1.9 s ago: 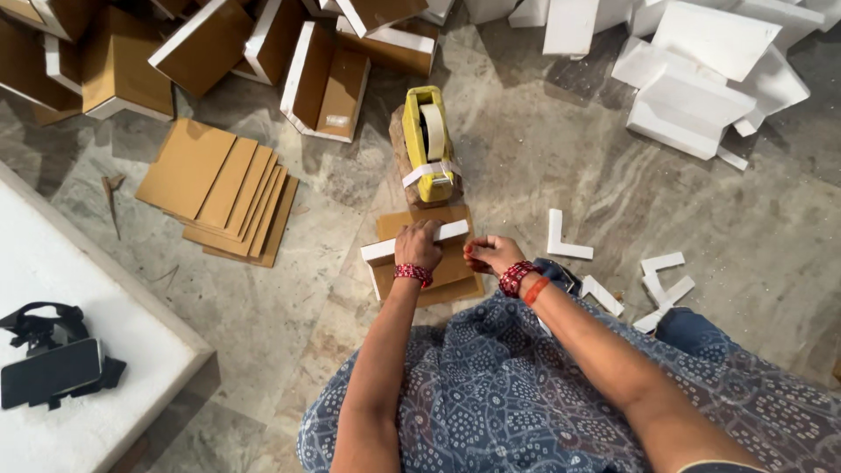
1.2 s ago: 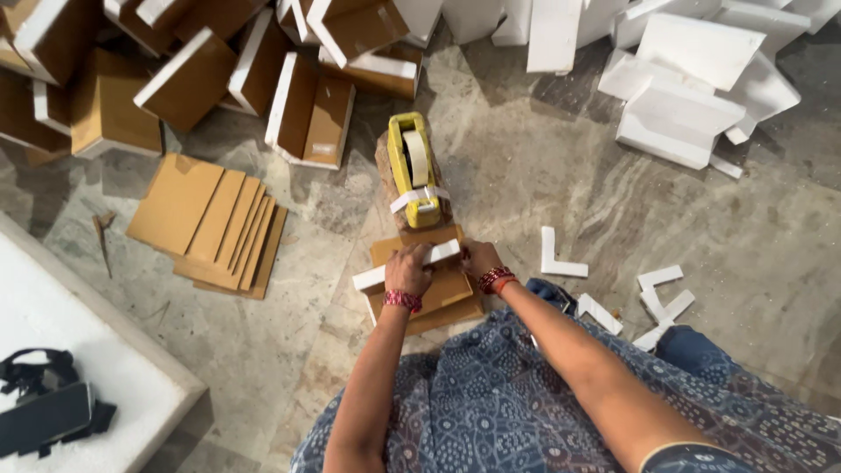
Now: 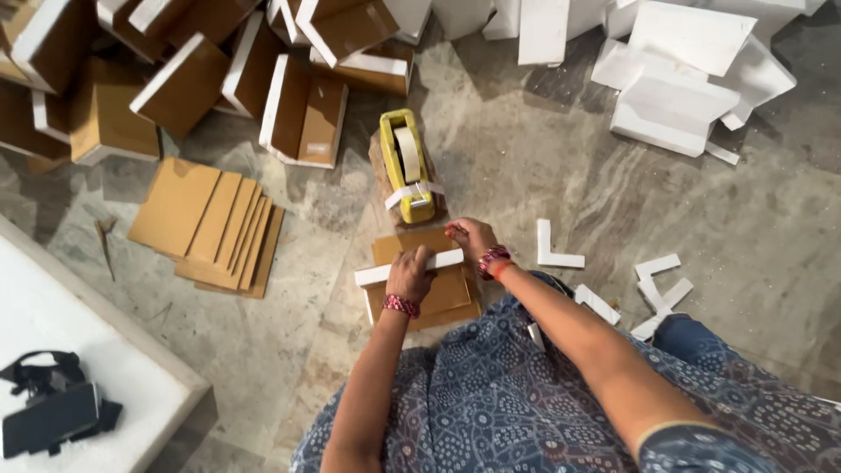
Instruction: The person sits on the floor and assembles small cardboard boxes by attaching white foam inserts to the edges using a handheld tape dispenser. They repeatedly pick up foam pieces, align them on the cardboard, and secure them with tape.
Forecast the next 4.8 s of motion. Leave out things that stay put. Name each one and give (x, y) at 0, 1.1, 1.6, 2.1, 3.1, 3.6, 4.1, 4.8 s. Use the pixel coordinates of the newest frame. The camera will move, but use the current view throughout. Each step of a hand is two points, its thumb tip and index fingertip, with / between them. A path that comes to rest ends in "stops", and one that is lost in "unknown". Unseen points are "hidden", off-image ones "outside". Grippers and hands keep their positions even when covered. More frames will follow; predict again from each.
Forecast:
cardboard-covered foam corner piece: (420, 279) (466, 265) (476, 256) (480, 256) (479, 258) (481, 264) (480, 272) (446, 275)
left hand: (434, 271)/(430, 253) (442, 266)/(432, 246) (443, 260)/(435, 241) (439, 270)/(440, 244) (444, 268)/(432, 256) (449, 272)/(437, 256) (461, 280)/(444, 264) (426, 271)/(419, 244)
right hand: (445, 243)/(446, 227) (420, 197)/(428, 199) (443, 281)/(444, 285) (449, 277)/(443, 275) (428, 238)/(432, 240) (444, 248)/(449, 246) (480, 260)/(478, 258) (460, 285)/(474, 277)

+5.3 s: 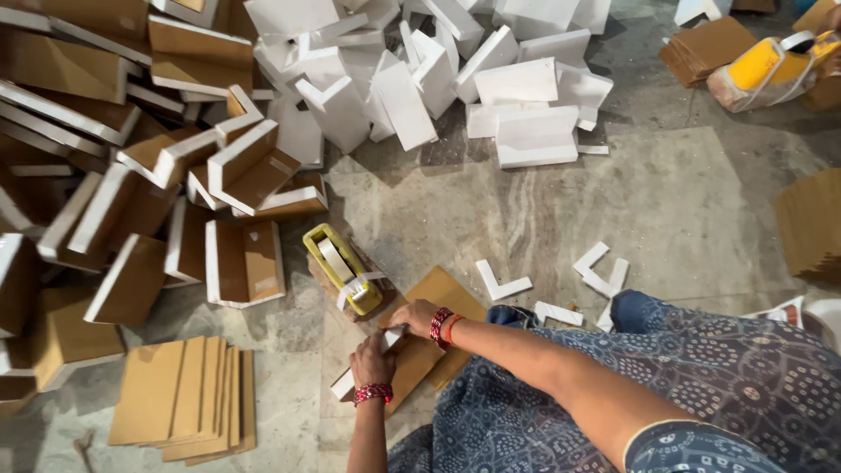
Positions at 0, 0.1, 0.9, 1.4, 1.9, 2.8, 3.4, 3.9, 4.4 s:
cardboard-covered foam corner piece: (384, 364) (382, 362) (378, 351) (375, 349) (367, 351) (364, 356) (399, 366) (407, 359) (405, 346)
left hand: (390, 348)/(383, 328) (392, 346)/(383, 329) (387, 338)/(381, 318) (381, 332)/(371, 312) (367, 338)/(364, 318) (368, 345)/(367, 321) (410, 349)/(406, 333) (417, 348)/(414, 329) (389, 355)/(381, 334)
right hand: (403, 326)/(388, 324) (402, 330)/(388, 324) (368, 293)/(379, 292) (402, 327)/(403, 323) (402, 306)/(402, 309) (354, 294)/(356, 297) (410, 331)/(418, 320) (417, 319)/(416, 309) (424, 317)/(420, 314)

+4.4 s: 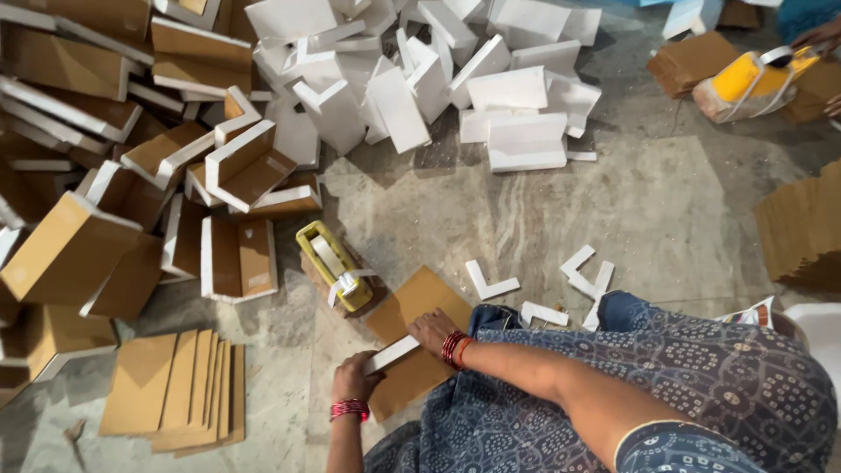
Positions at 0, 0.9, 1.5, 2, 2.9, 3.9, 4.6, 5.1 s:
cardboard-covered foam corner piece: (401, 365) (405, 342) (416, 327) (422, 325) (422, 333) (424, 319) hidden hidden
left hand: (385, 375)/(377, 352) (382, 358)/(368, 340) (386, 349)/(375, 330) (384, 350)/(378, 325) (385, 354)/(383, 339) (410, 338)/(389, 336) (405, 448)/(391, 422) (396, 442)/(377, 413)
right hand: (420, 335)/(416, 333) (328, 297)/(343, 298) (395, 355)/(395, 359) (399, 351)/(398, 352) (359, 311)/(365, 311) (432, 306)/(417, 283) (381, 237)/(362, 218) (590, 194)/(583, 175)

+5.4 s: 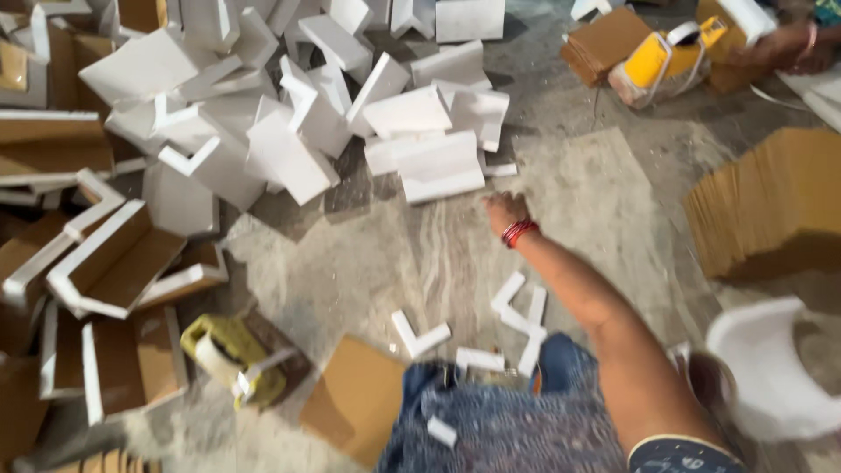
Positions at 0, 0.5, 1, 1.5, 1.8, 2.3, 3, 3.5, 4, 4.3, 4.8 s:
white L-shaped foam insert: (442, 167) (463, 202) (497, 221) (466, 225) (406, 276) (360, 344) (366, 345) (368, 337) (344, 340) (357, 322) (353, 333)
brown cardboard sheet: (357, 398) (357, 398) (357, 398) (357, 398) (269, 328) (266, 324) (317, 322) (316, 305) (302, 304) (307, 305) (313, 318)
left hand: (334, 411)/(313, 388) (341, 407)/(318, 392) (314, 373)/(303, 370) (368, 328)/(336, 282) (325, 329)/(309, 300) (316, 333)/(314, 309) (320, 327)/(308, 312) (293, 311)/(301, 294) (298, 315)/(309, 302) (315, 321)/(317, 316) (327, 337)/(323, 317)
right hand: (492, 207)/(486, 201) (469, 192)/(462, 172) (510, 217)/(518, 199) (494, 223)/(486, 204) (426, 255)/(409, 252) (364, 317)/(353, 315) (369, 313)/(356, 310) (380, 312)/(370, 308) (353, 304)/(332, 295) (343, 299)/(329, 290) (340, 294)/(342, 294)

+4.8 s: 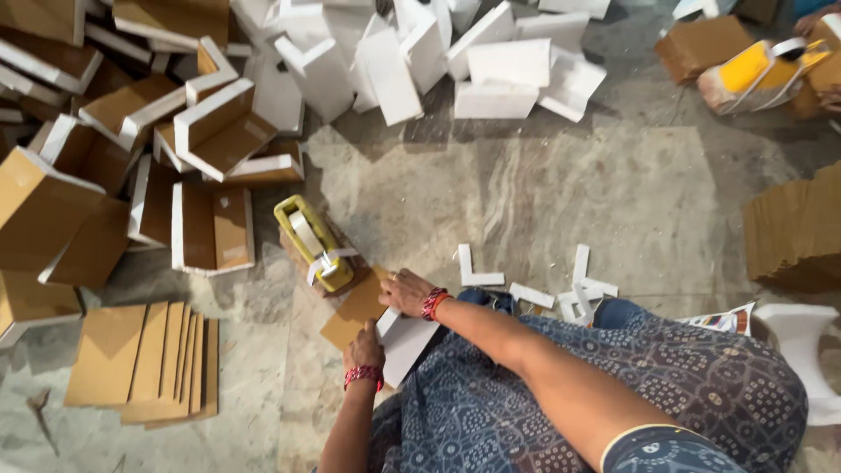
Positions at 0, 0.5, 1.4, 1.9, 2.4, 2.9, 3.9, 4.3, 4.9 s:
white L-shaped foam insert: (405, 339) (399, 337) (396, 347) (395, 344) (390, 353) (391, 347) (389, 356) (388, 356) (388, 347)
brown cardboard sheet: hidden hidden hidden hidden hidden hidden (197, 370) (212, 386) (270, 315)
creased brown cardboard sheet: hidden hidden hidden hidden hidden hidden (201, 373) (229, 386) (306, 367)
left hand: (379, 345)/(373, 325) (372, 340)/(369, 322) (213, 401)/(142, 421) (259, 404)/(218, 401) (227, 425)/(191, 440) unknown
right hand: (392, 300)/(393, 300) (392, 297)/(392, 298) (403, 315)/(393, 309) (407, 312)/(390, 305) (399, 308)/(388, 309) stops

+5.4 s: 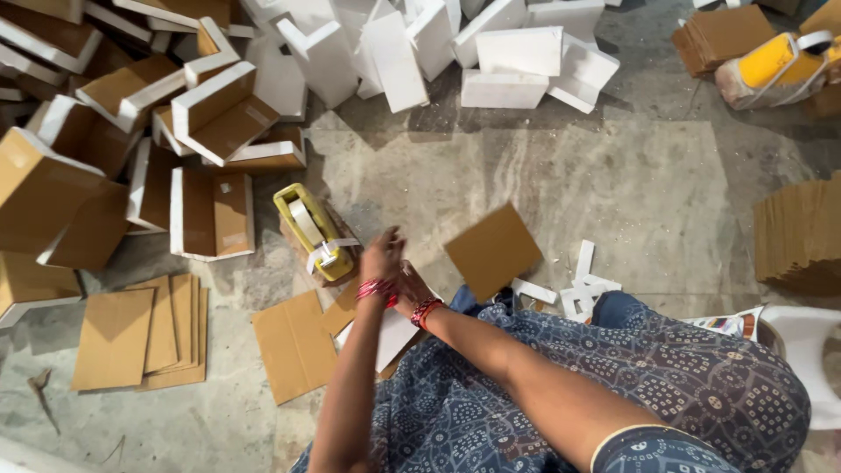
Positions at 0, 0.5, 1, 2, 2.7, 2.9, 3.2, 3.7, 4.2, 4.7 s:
white L-shaped foam insert: (388, 334) (392, 311) (400, 300) (397, 302) (386, 309) (385, 310) (387, 311) (383, 310) (378, 307) (383, 314)
brown cardboard sheet: (493, 250) (500, 237) (499, 245) (493, 290) (392, 327) (389, 328) (392, 326) (394, 322) (390, 319) (389, 333)
left hand: (401, 242)/(395, 228) (373, 308)/(360, 296) (374, 312)/(362, 302) (372, 315)/(359, 304) (380, 312)/(367, 294) (380, 308)/(370, 295) (375, 303)/(378, 297) (370, 312)/(365, 294) (365, 308)/(364, 301) (373, 314)/(366, 303)
right hand: (390, 287)/(386, 281) (387, 272)/(375, 260) (494, 247)/(474, 223) (506, 294)/(480, 262) (382, 300)/(385, 300) (381, 293)/(377, 295) (383, 293)/(379, 292) (392, 295)/(376, 279) (403, 286)/(387, 276) (385, 265)/(386, 271)

